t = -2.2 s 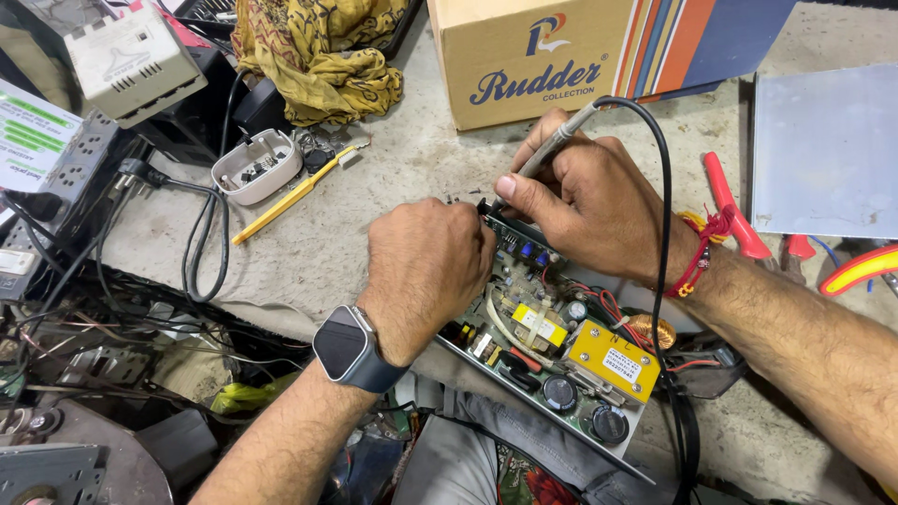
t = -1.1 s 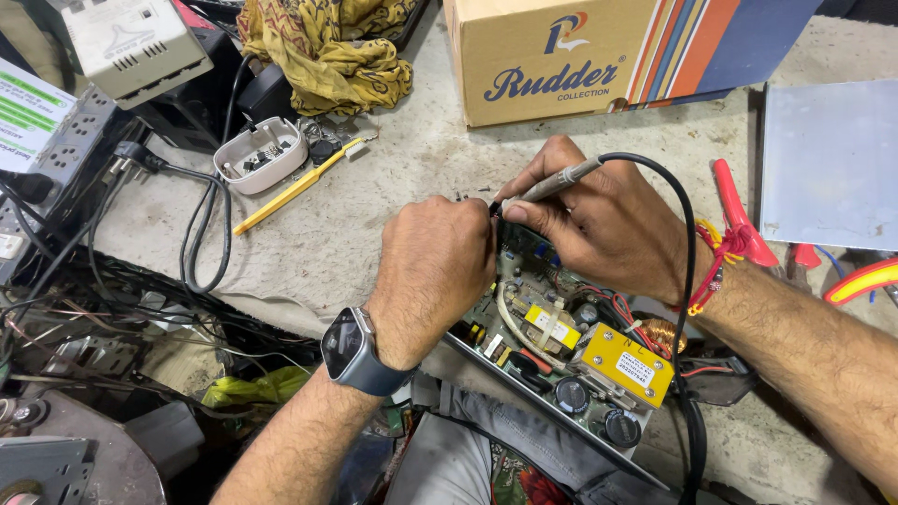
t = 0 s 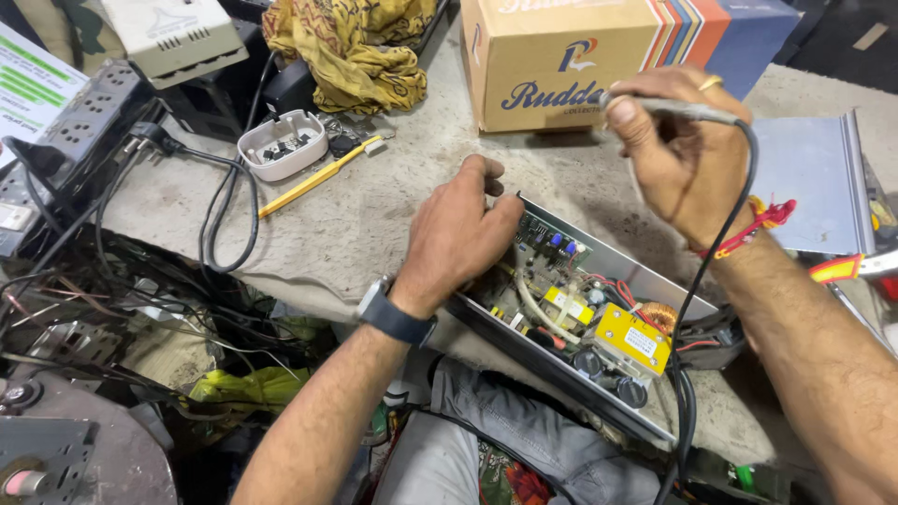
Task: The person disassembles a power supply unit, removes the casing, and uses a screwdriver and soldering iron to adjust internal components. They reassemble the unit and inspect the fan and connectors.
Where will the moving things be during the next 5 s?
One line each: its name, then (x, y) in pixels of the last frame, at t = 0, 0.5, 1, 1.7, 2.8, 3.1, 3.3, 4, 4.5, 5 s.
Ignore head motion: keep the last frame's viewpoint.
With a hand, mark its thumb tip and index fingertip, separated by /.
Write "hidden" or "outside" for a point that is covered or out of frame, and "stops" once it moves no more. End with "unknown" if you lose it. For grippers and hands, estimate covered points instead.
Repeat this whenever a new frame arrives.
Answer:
black metal power supply unit: (578, 316) (581, 311) (591, 348) (662, 325) (644, 330) (596, 325) (589, 326) (583, 300) (540, 297) (563, 282)
black fan end panel with cable: (709, 337) (709, 337) (698, 294) (652, 217) (690, 211) (732, 246) (721, 268) (704, 238) (652, 251) (668, 246)
slim grey screwdriver: (659, 107) (729, 488) (772, 403) (835, 317) (799, 378) (803, 417) (811, 459) outside stops
left hand: (511, 203)/(494, 174) (476, 167)/(514, 181) (458, 328)/(464, 255) (560, 415)/(426, 303) (541, 388)/(514, 271) (487, 330)/(478, 216) (459, 315)/(438, 208) (507, 371)/(446, 184) (439, 335)/(446, 151) (509, 343)/(495, 232)
right hand: (614, 99)/(612, 95) (644, 437)/(699, 422) (704, 399)/(738, 379) (782, 307)/(773, 277) (760, 335)/(803, 314) (706, 386)/(768, 382) (720, 428)/(778, 427) outside/(768, 461) (638, 315)/(724, 195) (673, 289)/(831, 202)

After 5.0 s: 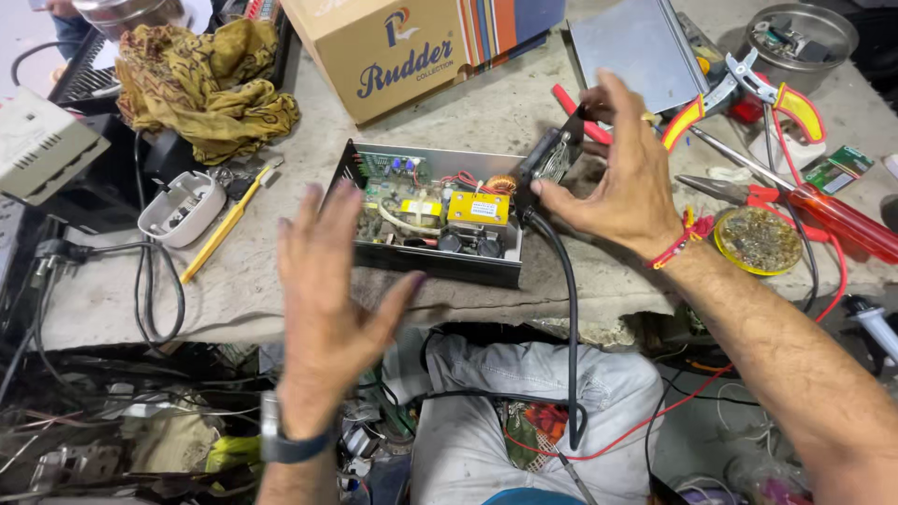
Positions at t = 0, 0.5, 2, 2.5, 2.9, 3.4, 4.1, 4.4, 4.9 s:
black metal power supply unit: (432, 213) (427, 210) (428, 208) (416, 210) (424, 208) (429, 207) (435, 220) (490, 236) (542, 202)
black fan end panel with cable: (550, 161) (560, 176) (493, 248) (490, 256) (499, 250) (502, 259) (495, 292) (606, 276) (705, 170)
left hand: (417, 279)/(356, 193) (503, 281)/(475, 252) (469, 301)/(464, 290) (474, 312)/(447, 262) (465, 307)/(447, 264) (463, 311)/(418, 230) (448, 324)/(473, 306) (513, 348)/(533, 317) (606, 286)/(606, 246)
right hand: (540, 190)/(608, 75) (566, 159)/(581, 152) (542, 238)/(519, 198) (537, 242)/(506, 207) (530, 241)/(510, 205) (518, 269)/(516, 189) (521, 280)/(522, 231) (613, 285)/(605, 237) (687, 207)/(675, 163)

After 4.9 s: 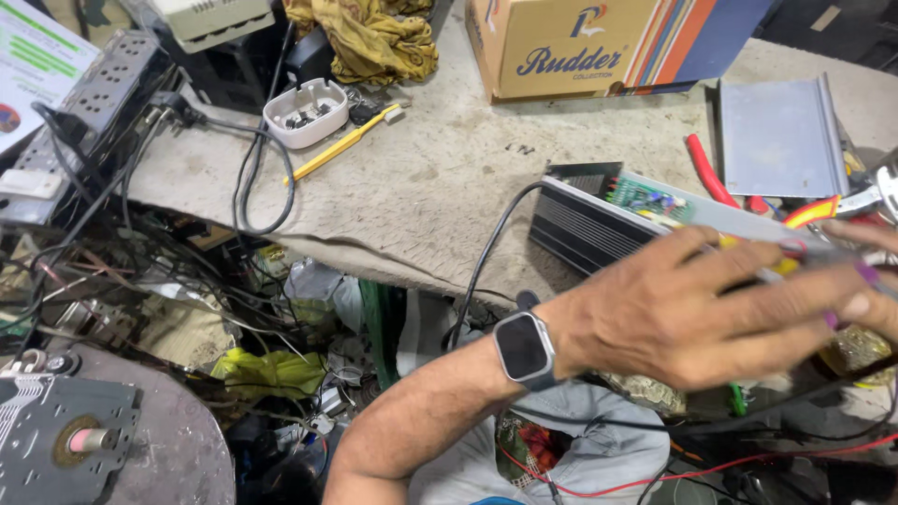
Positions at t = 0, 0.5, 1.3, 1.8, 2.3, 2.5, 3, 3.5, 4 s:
black metal power supply unit: (673, 238) (681, 183) (703, 206) (691, 198) (705, 218) (715, 239) (701, 243) (689, 250) (690, 248)
black fan end panel with cable: (835, 267) (691, 157) (715, 189) (702, 178) (715, 203) (721, 231) (707, 234) stops
left hand: (787, 355)/(812, 315) (664, 229)/(640, 120) (679, 253)/(636, 146) (659, 246)/(645, 140) (666, 280)/(657, 159) (670, 308)/(665, 185) (656, 313)/(653, 196) (652, 314)/(653, 197) (672, 311)/(664, 191)
right hand: (814, 297)/(814, 249) (795, 70)/(715, 63) (560, 184)/(554, 163) (570, 192)/(566, 174) (664, 143)/(672, 129) (808, 83)/(814, 70) (881, 328)/(895, 318) (828, 313)/(857, 292) (813, 311)/(856, 299)

